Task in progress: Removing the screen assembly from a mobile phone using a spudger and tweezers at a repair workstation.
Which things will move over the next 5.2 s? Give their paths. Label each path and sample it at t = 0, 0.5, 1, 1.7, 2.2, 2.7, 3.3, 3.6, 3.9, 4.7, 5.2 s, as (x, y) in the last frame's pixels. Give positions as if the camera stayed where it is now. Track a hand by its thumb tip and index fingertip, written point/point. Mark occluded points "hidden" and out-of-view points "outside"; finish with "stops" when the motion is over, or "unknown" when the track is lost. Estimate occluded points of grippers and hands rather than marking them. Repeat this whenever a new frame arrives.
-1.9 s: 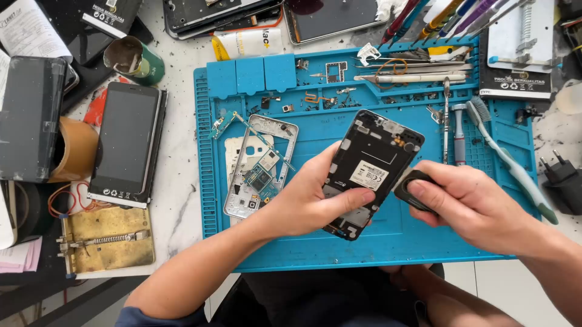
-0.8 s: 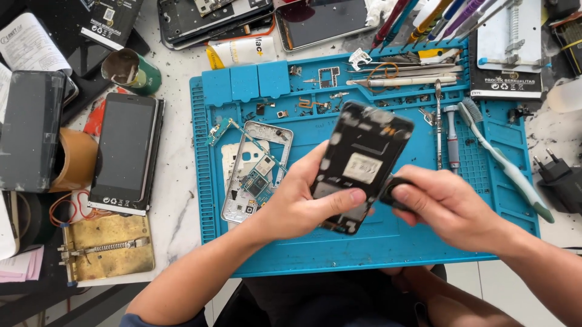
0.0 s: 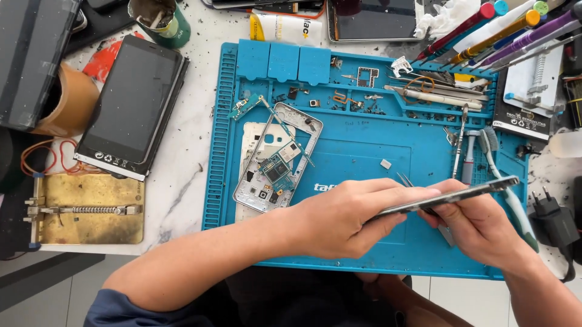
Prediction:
black phone screen assembly: (438, 200) (452, 213) (424, 177) (408, 159) (398, 155) (397, 158) (393, 150) (393, 150) (395, 151) (403, 163) (398, 156)
thin metal pry tool with black handle: (435, 213) (440, 214) (446, 215) (427, 207) (418, 201) (414, 205) (402, 204) (405, 205) (406, 206) (428, 212) (452, 195)
left hand: (401, 219)/(438, 192) (386, 227)/(431, 202) (405, 205)/(394, 198) (401, 174)/(398, 158) (396, 166)/(394, 152) (395, 168)/(392, 155) (391, 163)/(387, 149) (393, 165)/(389, 145) (394, 165)/(390, 149) (401, 179)/(399, 154) (401, 172)/(398, 144)
right hand: (438, 204)/(423, 208) (446, 220)/(423, 198) (447, 212)/(438, 217) (423, 206)/(436, 228) (415, 201)/(431, 224) (409, 203)/(425, 227) (395, 204)/(406, 227) (400, 201)/(410, 225) (401, 203)/(410, 226) (423, 206)/(438, 235) (449, 191)/(468, 226)

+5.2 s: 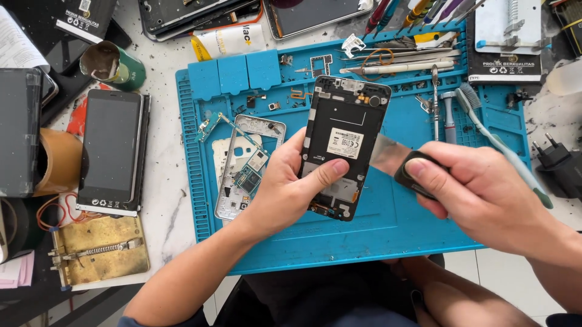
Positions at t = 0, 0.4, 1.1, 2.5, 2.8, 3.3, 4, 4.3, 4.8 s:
black phone screen assembly: (344, 147) (357, 160) (343, 182) (348, 196) (347, 196) (345, 194) (347, 191) (348, 199) (340, 195)
thin metal pry tool with black handle: (416, 172) (408, 172) (382, 201) (402, 202) (402, 201) (401, 196) (405, 192) (411, 187) (409, 167)
left hand: (345, 164)/(346, 133) (357, 183)/(360, 150) (379, 218)/(329, 117) (377, 216)/(355, 146) (377, 211)/(355, 149) (375, 209)/(350, 149) (374, 204)/(359, 155) (376, 211)/(360, 146) (370, 203)/(339, 144)
right hand: (411, 169)/(439, 201) (405, 167)/(415, 192) (388, 210)/(395, 215) (387, 192)/(401, 226) (388, 188)/(420, 221) (387, 185)/(399, 218) (389, 185)/(407, 209) (391, 189)/(388, 208) (387, 170)/(386, 210)

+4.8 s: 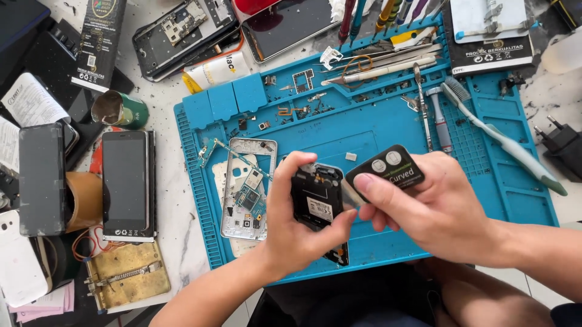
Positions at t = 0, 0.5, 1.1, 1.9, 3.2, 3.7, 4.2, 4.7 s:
black phone screen assembly: (320, 208) (320, 207) (315, 204) (322, 208) (316, 239) (315, 241) (317, 246) (311, 238)
thin metal pry tool with black handle: (382, 174) (379, 180) (378, 177) (386, 194) (388, 200) (394, 206) (401, 220) (426, 217)
left hand: (352, 212)/(313, 160) (353, 213)/(315, 164) (351, 209)/(307, 164) (357, 222)/(319, 172) (337, 251)/(365, 184) (339, 257)/(355, 181) (342, 264)/(352, 182) (335, 253)/(345, 174)
right hand: (360, 180)/(367, 218) (358, 187)/(372, 209) (365, 178)/(369, 196) (369, 200)/(374, 195) (390, 215)/(390, 199) (397, 198)/(397, 200) (410, 203)/(406, 213) (451, 220)/(444, 217)

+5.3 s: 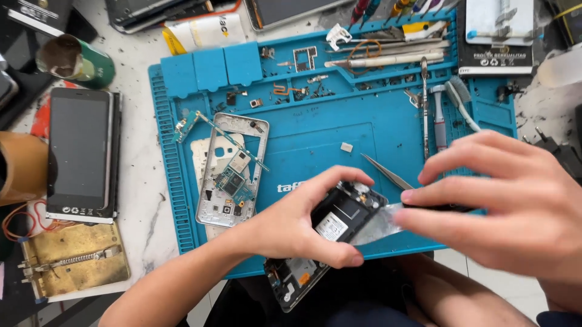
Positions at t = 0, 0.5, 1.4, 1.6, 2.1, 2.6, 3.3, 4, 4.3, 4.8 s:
thin metal pry tool with black handle: (400, 218) (384, 206) (375, 199) (374, 202) (375, 200) (376, 201) (376, 201) (378, 202) (386, 210) (388, 236)
left hand: (356, 258)/(371, 186) (355, 247)/(363, 181) (351, 240)/(356, 178) (352, 243)/(358, 177) (352, 241)/(358, 177) (355, 241)/(357, 175) (355, 240)/(358, 175) (354, 241)/(363, 178) (354, 252)/(372, 187) (342, 272)/(373, 204)
right hand: (410, 219)/(393, 214) (407, 206)/(387, 205) (415, 179)/(385, 193) (413, 170)/(382, 189) (408, 181)/(381, 191) (404, 178)/(380, 191) (409, 177)/(383, 190) (417, 173)/(382, 188) (418, 200)/(396, 198) (426, 243)/(399, 230)

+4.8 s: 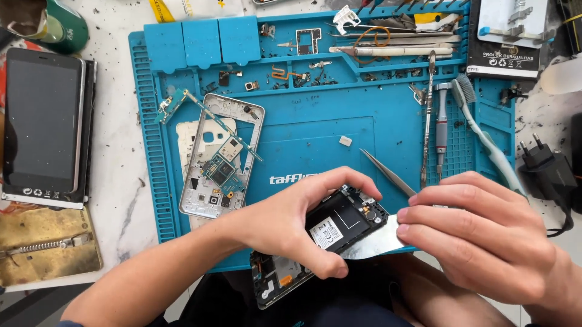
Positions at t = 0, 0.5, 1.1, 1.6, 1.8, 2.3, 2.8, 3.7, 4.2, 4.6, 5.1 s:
black phone screen assembly: (318, 243) (316, 233) (315, 242) (307, 238) (310, 240) (316, 244) (318, 244) (311, 241) (352, 172) (333, 165) (327, 170)
thin metal pry tool with black handle: (393, 236) (379, 215) (392, 225) (376, 207) (376, 213) hidden hidden hidden (445, 169) (407, 182) (383, 209)
left hand: (341, 271)/(375, 201) (340, 254)/(368, 195) (362, 258)/(374, 201) (358, 219)/(364, 202) (362, 225)/(363, 203) (361, 237)/(366, 205) (362, 240)/(364, 203) (350, 255)/(374, 215) (344, 190)/(352, 155) (327, 169)/(333, 160) (358, 207)/(350, 169)
right hand: (435, 246)/(403, 229) (404, 200)/(387, 201) (410, 225)/(398, 206) (414, 205)/(389, 195) (415, 211)/(390, 200) (404, 219)/(379, 204) (395, 217)/(377, 200) (414, 229)/(382, 208) (424, 169)/(423, 161) (409, 191)/(403, 179) (385, 211)/(384, 202)

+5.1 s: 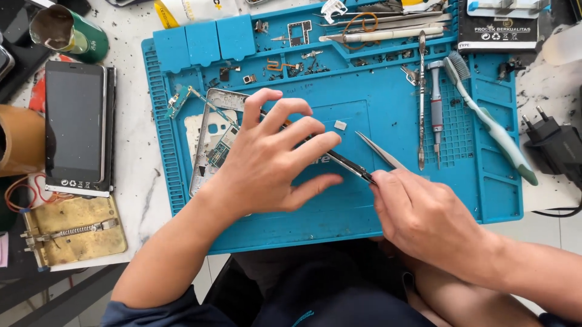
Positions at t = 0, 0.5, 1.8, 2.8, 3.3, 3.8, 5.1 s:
black phone screen assembly: (314, 145) (314, 148) (328, 150) (304, 138) (311, 143) (301, 142) (306, 145)
thin metal pry tool with black handle: (375, 183) (371, 183) (375, 180) (384, 183) (389, 198) (395, 198) (376, 187)
left hand: (344, 179)/(334, 143) (351, 165)/(328, 154) (366, 181)/(358, 175) (336, 161)/(342, 165) (347, 175)/(341, 170) (328, 164)/(334, 169) (323, 174)/(334, 168)
right hand: (377, 186)/(376, 177) (379, 182)/(381, 192) (382, 190)/(380, 185) (385, 185)/(396, 199) (393, 201)/(392, 201) (395, 205)/(389, 197) (372, 191)/(387, 202)

